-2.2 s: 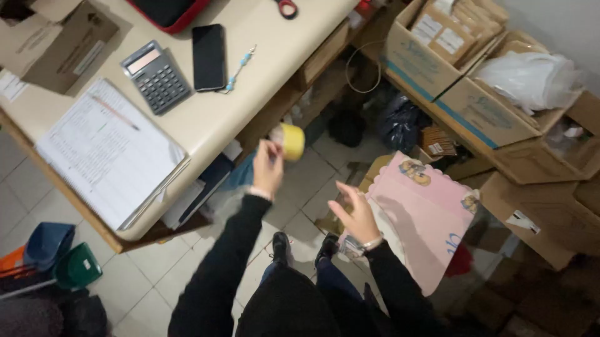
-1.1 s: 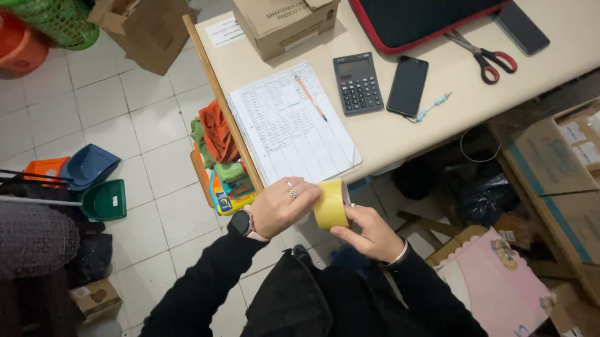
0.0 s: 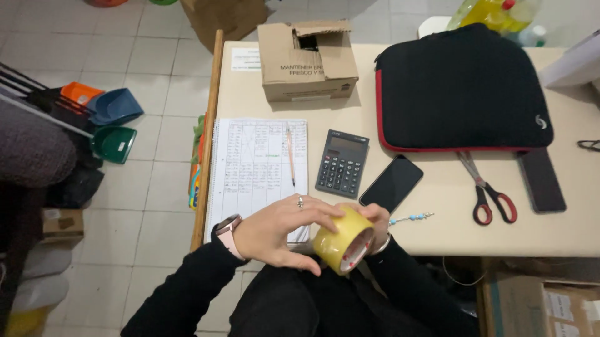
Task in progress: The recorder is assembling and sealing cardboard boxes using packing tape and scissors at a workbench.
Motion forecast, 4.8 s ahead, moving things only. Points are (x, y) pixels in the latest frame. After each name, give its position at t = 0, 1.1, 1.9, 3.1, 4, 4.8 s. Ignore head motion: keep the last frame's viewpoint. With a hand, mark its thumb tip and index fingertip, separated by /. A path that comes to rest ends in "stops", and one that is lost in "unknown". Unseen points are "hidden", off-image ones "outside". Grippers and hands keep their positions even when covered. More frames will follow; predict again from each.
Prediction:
yellow packing tape roll: (344, 241) (206, 136) (183, 190) (357, 199) (342, 207) (336, 207)
small printed cardboard box: (307, 61) (309, 77) (222, 171) stops
left hand: (317, 271)/(330, 231) (202, 119)/(210, 102) (166, 163)/(174, 171) (122, 129)/(130, 134) (174, 157)/(179, 161) (218, 169)/(213, 175)
right hand: (366, 210)/(332, 216) (335, 53)/(335, 61) (296, 190)/(324, 168) (345, 189)/(362, 203) (322, 199)/(343, 212) (319, 201)/(337, 201)

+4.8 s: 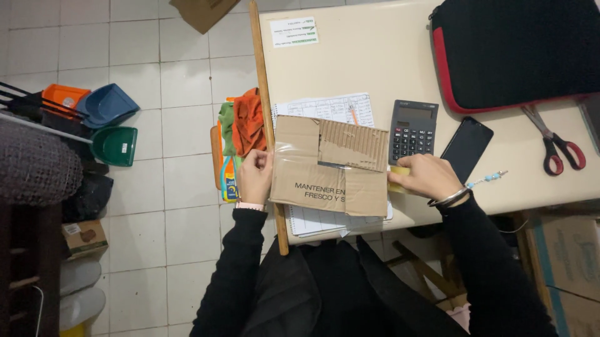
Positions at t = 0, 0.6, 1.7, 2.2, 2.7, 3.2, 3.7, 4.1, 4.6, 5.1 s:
yellow packing tape roll: (403, 179) (409, 184) (405, 194) (414, 202) (370, 237) (313, 245) (321, 258) (325, 247) (314, 271) (309, 267)
small printed cardboard box: (329, 166) (331, 172) (343, 176) (343, 162) stops
red and black scissors: (550, 138) (550, 138) (550, 138) (550, 138) (550, 138) (536, 146) (554, 174) (379, 171) (303, 154) (391, 253)
left hand: (273, 154)/(267, 161) (278, 154)/(278, 148) (334, 182)/(334, 153) (348, 228)/(363, 175) (363, 257)/(353, 239) (307, 242)/(312, 236) (317, 249)/(320, 242) (322, 233)/(326, 234) (316, 253)/(315, 253) (313, 254)/(313, 252)
right hand: (387, 175)/(400, 172) (393, 183)/(405, 179) (387, 192)/(400, 193) (393, 192)/(410, 196) (376, 231)/(362, 223) (536, 168)/(552, 167) (544, 179)/(548, 187) (377, 203)/(392, 168) (309, 181)/(328, 151) (415, 282)/(409, 243)

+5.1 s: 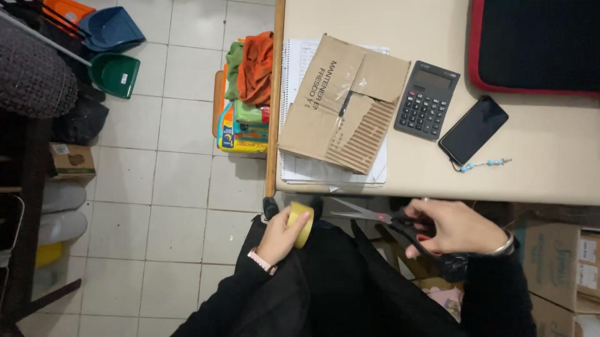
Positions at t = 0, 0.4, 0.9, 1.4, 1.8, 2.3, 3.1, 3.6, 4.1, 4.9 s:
yellow packing tape roll: (300, 225) (300, 222) (299, 220) (254, 142) (281, 64) (300, 70) stops
small printed cardboard box: (343, 104) (343, 104) (343, 104) (343, 104) (350, 117) (364, 123) (370, 165) (374, 175) (369, 172) (366, 178)
red and black scissors: (386, 219) (359, 202) (361, 217) (429, 151) (431, 179) stops
left hand: (306, 214)/(306, 214) (307, 213)/(307, 211) (306, 215)/(301, 211) (273, 170)/(259, 149) (292, 89)/(283, 78) (288, 123)/(303, 90) (352, 182)/(373, 129) (349, 212)/(361, 116) (351, 205)/(360, 116) (361, 122)/(358, 111)
right hand: (406, 252)/(407, 215) (376, 233)/(380, 201) (383, 253)/(379, 209) (431, 176)/(458, 150) (346, 194)/(398, 144) (381, 180)/(406, 159) (403, 177)/(432, 138) (379, 197)/(380, 130) (379, 193)/(375, 149) (382, 163)/(397, 100)

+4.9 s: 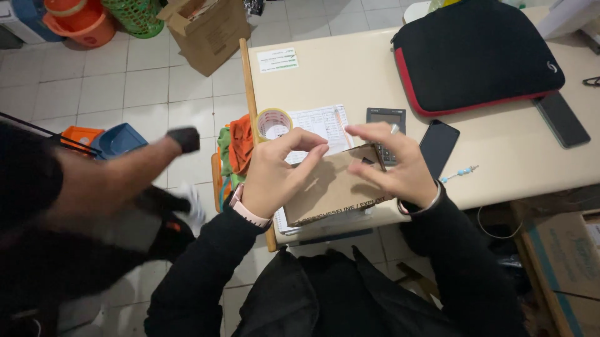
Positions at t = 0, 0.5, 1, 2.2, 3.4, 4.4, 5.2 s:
small printed cardboard box: (336, 185) (336, 185) (329, 186) (336, 178) (341, 175) (311, 200) (313, 199)
left hand: (323, 150)/(320, 144) (323, 169)/(318, 134) (322, 221)/(298, 149) (311, 211)/(298, 173) (306, 196)/(291, 160) (257, 181)/(293, 169) (321, 234)/(306, 191)
right hand: (349, 179)/(347, 131) (338, 146)/(339, 140) (343, 164)/(346, 161) (350, 207)/(370, 174) (362, 183)/(383, 155) (339, 200)/(367, 158) (356, 181)/(331, 183)

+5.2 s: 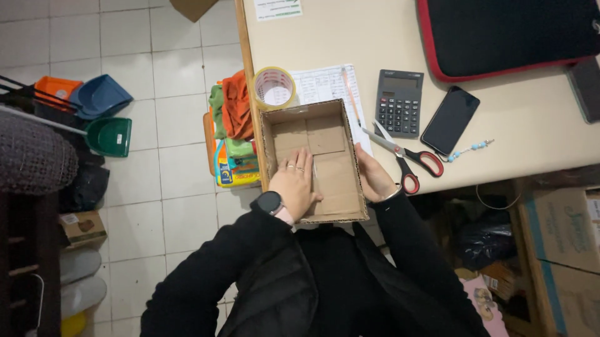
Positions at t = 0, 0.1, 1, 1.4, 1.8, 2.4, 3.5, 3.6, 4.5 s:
yellow packing tape roll: (275, 89) (275, 89) (275, 89) (275, 89) (275, 89) (275, 89) (340, 176) (351, 179) (372, 169)
small printed cardboard box: (314, 161) (313, 164) (304, 174) (305, 175) (309, 161) (339, 152) (315, 128) (317, 137) (320, 132)
left hand: (322, 198)/(307, 152) (322, 198)/(307, 153) (326, 204)/(313, 157) (324, 203)/(313, 159) (313, 188)/(314, 150) (270, 125)/(283, 109) (316, 151)/(323, 135) (319, 99)/(328, 83) (346, 158)/(354, 138)
right hand: (362, 143)/(335, 143) (357, 149)/(336, 147) (354, 160)/(330, 159) (359, 167)/(333, 165) (368, 150)/(339, 150) (386, 157)/(376, 125) (348, 198)/(357, 168) (351, 199)/(370, 168) (359, 189)/(399, 167)

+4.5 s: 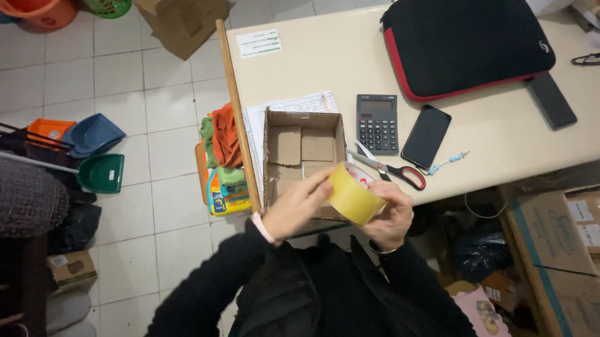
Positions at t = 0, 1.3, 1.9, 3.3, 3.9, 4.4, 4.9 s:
yellow packing tape roll: (356, 194) (340, 192) (331, 185) (325, 192) (335, 178) (331, 185) (326, 188)
left hand: (330, 185)/(336, 166) (333, 210)/(317, 186) (337, 211)/(331, 178) (314, 190)/(314, 182) (310, 213)/(322, 198) (322, 214)/(334, 191) (313, 199)/(318, 179)
right hand: (346, 214)/(380, 191) (330, 213)/(356, 201) (328, 216)/(333, 203) (318, 224)/(316, 203) (341, 196)/(331, 167) (339, 202)/(325, 171) (322, 219)/(316, 193)

